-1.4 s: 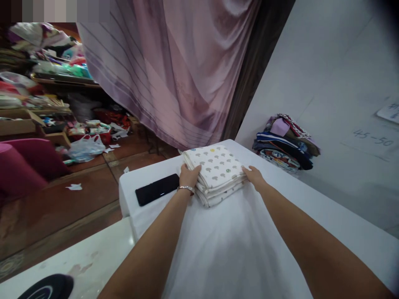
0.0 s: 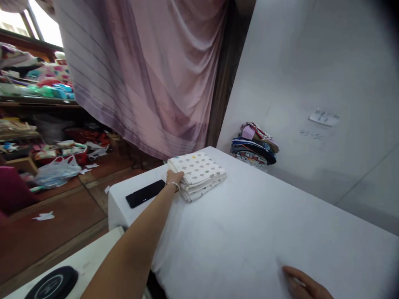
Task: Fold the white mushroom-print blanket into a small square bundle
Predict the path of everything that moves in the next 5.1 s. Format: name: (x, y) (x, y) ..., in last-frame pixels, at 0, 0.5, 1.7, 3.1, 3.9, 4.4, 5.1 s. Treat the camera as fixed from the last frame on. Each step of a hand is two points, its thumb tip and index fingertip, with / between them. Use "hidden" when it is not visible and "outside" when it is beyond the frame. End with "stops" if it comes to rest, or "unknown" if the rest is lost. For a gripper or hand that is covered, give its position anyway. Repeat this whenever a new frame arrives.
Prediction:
white mushroom-print blanket: (197, 170) (212, 152) outside outside outside outside outside
left hand: (184, 173)/(173, 168) (215, 148)/(205, 132) (386, 253)/(344, 216) (328, 247)/(304, 223) (367, 295)/outside outside/(368, 298) outside

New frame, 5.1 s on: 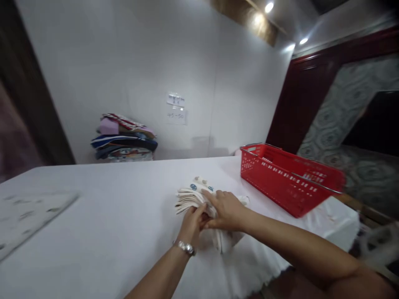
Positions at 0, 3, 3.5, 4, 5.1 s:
white cloth with small animal print: (28, 216) outside (140, 227) (169, 228) (188, 226)
left hand: (208, 203)/(206, 205) outside (165, 231)/(159, 231) (145, 224)/(136, 225) (188, 224)/(181, 224)

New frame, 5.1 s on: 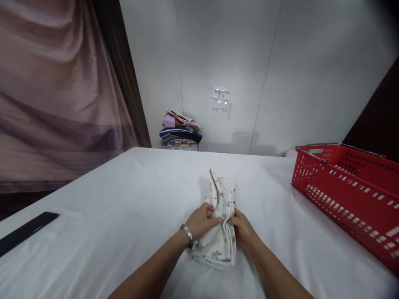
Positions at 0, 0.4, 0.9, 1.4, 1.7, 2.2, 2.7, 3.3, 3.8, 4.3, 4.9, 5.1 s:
white cloth with small animal print: (219, 220) (219, 200) (206, 201) (202, 197) (203, 194) (203, 197) (204, 195) (204, 195) (204, 194) (210, 207) (217, 206) (217, 200)
left hand: (220, 218)/(213, 215) (169, 172)/(165, 175) (195, 205)/(196, 197) (218, 209)/(219, 214) (221, 204)/(222, 207) (226, 222)/(231, 213) (220, 199)/(219, 204) (229, 214)/(231, 214) (221, 216)/(228, 213) (201, 156)/(203, 153) (229, 182)/(231, 180) (209, 204)/(212, 206)
right hand: (228, 225)/(222, 209) (271, 202)/(268, 197) (246, 204)/(242, 197) (242, 203)/(237, 197) (247, 199)/(237, 198) (246, 201)/(239, 198) (234, 214)/(233, 197) (241, 208)/(237, 198) (236, 211)/(232, 203) (225, 265)/(215, 243) (227, 272)/(215, 252) (230, 244)/(220, 224)

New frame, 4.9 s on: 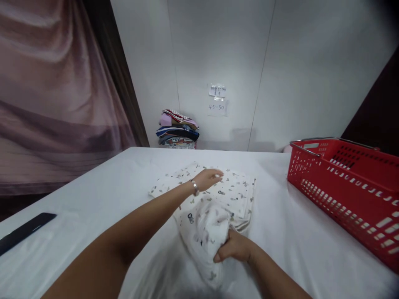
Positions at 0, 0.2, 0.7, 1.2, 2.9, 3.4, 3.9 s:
white cloth with small animal print: (209, 203) (208, 197) (199, 192) (194, 193) (189, 205) (183, 192) (188, 202)
left hand: (222, 179)/(224, 177) (201, 202)/(205, 203) (202, 234)/(205, 215) (207, 231)/(212, 218) unknown
right hand: (217, 267)/(206, 248) (220, 240)/(211, 221) (228, 205)/(224, 197) (219, 214)/(215, 211) (227, 212)/(223, 214) (254, 125)/(253, 136) (252, 164)/(251, 166)

